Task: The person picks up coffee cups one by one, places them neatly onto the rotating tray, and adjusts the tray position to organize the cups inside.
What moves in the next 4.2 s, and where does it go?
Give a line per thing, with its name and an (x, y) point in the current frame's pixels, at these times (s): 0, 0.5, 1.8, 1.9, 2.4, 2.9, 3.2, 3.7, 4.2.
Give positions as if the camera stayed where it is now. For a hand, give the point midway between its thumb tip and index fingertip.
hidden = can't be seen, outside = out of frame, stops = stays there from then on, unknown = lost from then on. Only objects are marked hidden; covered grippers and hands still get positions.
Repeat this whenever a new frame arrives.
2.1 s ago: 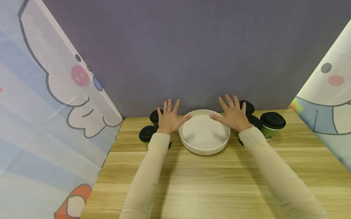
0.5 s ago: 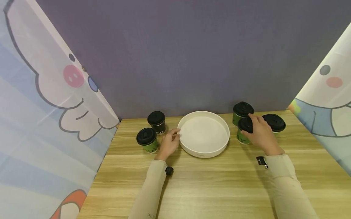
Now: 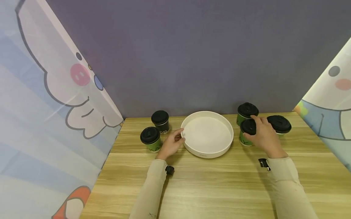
green coffee cup with black lid: (248, 132) (247, 127) (215, 133) (214, 133) (208, 136) (204, 135) (205, 135) (203, 135) (202, 136)
right hand: (251, 126) (250, 121) (216, 128) (215, 129) (207, 133) (205, 134) stops

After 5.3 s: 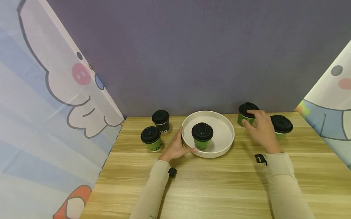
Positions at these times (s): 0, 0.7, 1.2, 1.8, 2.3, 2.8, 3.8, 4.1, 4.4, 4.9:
green coffee cup with black lid: (202, 136) (201, 135) (199, 134) (197, 133) (195, 131) stops
green coffee cup with black lid: (280, 127) (274, 129) (273, 129) (273, 129) (274, 129) (273, 129) (267, 124) (260, 122) (251, 121) (237, 124)
left hand: (189, 139) (187, 138) (186, 137) (185, 135) (184, 133) (185, 135) stops
right hand: (249, 116) (280, 115) (279, 117) (278, 117) (280, 118) (279, 118) (274, 114) (266, 112) (256, 112) (239, 117)

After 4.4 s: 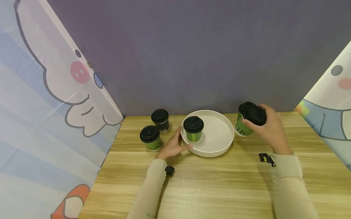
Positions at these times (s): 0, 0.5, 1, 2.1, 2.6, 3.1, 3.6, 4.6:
green coffee cup with black lid: (251, 120) (237, 123) (227, 126) (210, 136) (207, 136) (205, 136) stops
right hand: (256, 112) (239, 116) (228, 121) (208, 133) (205, 133) stops

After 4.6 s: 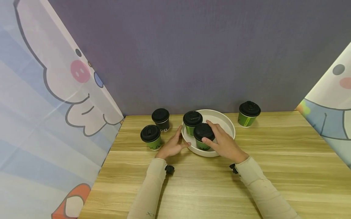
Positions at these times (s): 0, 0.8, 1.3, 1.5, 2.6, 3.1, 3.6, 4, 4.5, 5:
right hand: (205, 131) (229, 120) (251, 107) (251, 104) (252, 106) (253, 109) (253, 110) (252, 111) (255, 110) (256, 106)

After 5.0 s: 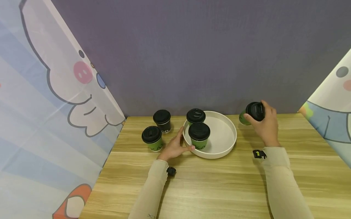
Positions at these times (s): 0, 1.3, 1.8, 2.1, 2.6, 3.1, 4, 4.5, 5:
green coffee cup with black lid: (196, 119) (198, 116) (200, 115) (200, 115) (200, 115) (201, 115) (204, 114) stops
green coffee cup with black lid: (199, 135) (196, 132) (195, 131) (194, 131) (194, 130) (193, 129) (192, 126) stops
green coffee cup with black lid: (252, 114) (226, 126) (218, 135) (213, 138) (212, 139) (210, 139) (206, 139) stops
right hand: (258, 107) (226, 121) (215, 130) (210, 135) (209, 139) (207, 138) (202, 136) (215, 124) (235, 121)

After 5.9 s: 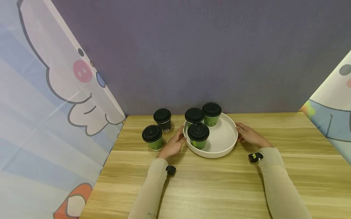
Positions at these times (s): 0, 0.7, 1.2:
left hand: (185, 132) (183, 137) (162, 124)
right hand: (237, 126) (238, 133) (237, 138)

